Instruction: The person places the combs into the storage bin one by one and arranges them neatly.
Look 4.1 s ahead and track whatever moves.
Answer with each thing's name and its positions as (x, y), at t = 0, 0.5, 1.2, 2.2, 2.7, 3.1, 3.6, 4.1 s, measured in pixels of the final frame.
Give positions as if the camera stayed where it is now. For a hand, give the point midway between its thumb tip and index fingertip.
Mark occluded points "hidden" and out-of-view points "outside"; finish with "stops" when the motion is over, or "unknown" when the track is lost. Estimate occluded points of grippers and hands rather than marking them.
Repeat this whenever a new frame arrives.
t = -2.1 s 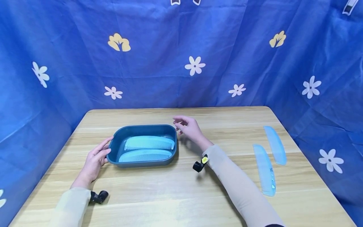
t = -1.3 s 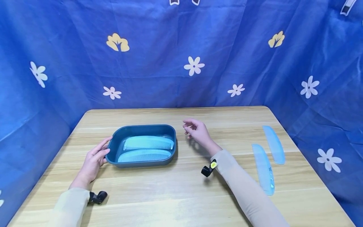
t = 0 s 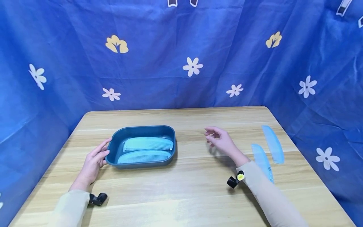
right hand: (196, 133) (206, 136) (220, 140) (248, 147) (257, 153) (256, 160) stops

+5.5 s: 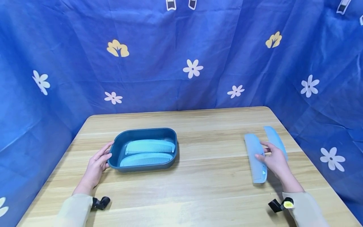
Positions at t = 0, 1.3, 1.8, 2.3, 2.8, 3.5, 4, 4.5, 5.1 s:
light blue comb: (256, 158) (233, 147) (223, 146) (214, 143) (205, 140) (189, 137) (178, 136) (165, 137) (153, 137)
right hand: (250, 149) (225, 138) (215, 136) (205, 134) (196, 131) (178, 128) (166, 128) (155, 130) (141, 130)

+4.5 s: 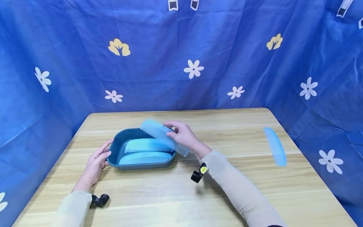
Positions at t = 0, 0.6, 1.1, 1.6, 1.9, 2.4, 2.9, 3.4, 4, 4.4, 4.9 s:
light blue comb: (165, 136) (152, 136) (146, 143) (145, 151) (146, 157) stops
right hand: (154, 129) (141, 129) (134, 138) (133, 147) (133, 150) (142, 145) (150, 137) (161, 130) (173, 130) (180, 130) (190, 130)

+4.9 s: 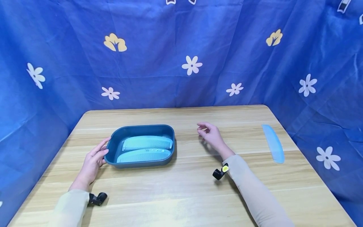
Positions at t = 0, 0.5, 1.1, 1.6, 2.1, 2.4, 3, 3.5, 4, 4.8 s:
right hand: (189, 128) (199, 129) (215, 129) (226, 132) (242, 133) (254, 132) (270, 133) (265, 136) stops

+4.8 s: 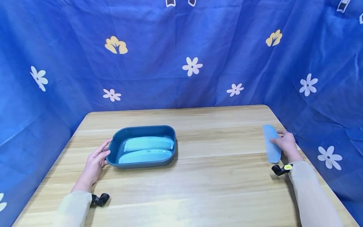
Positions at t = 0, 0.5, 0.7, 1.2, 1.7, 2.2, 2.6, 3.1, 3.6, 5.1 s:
light blue comb: (272, 144) (272, 144) (272, 143) (269, 141) (263, 140) (256, 139) (252, 139) (246, 140) (237, 141) (212, 136)
right hand: (267, 136) (266, 135) (266, 134) (264, 132) (258, 130) (252, 129) (246, 129) (240, 129) (231, 130) (205, 125)

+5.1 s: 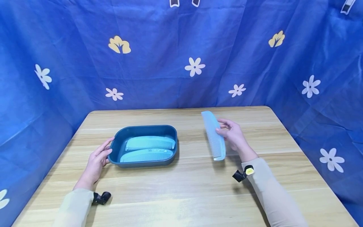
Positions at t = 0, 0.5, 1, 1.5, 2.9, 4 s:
light blue comb: (214, 136) (207, 137) (193, 135) (181, 133) (152, 133) (152, 142)
right hand: (207, 125) (198, 126) (184, 124) (171, 122) (137, 124) (142, 130)

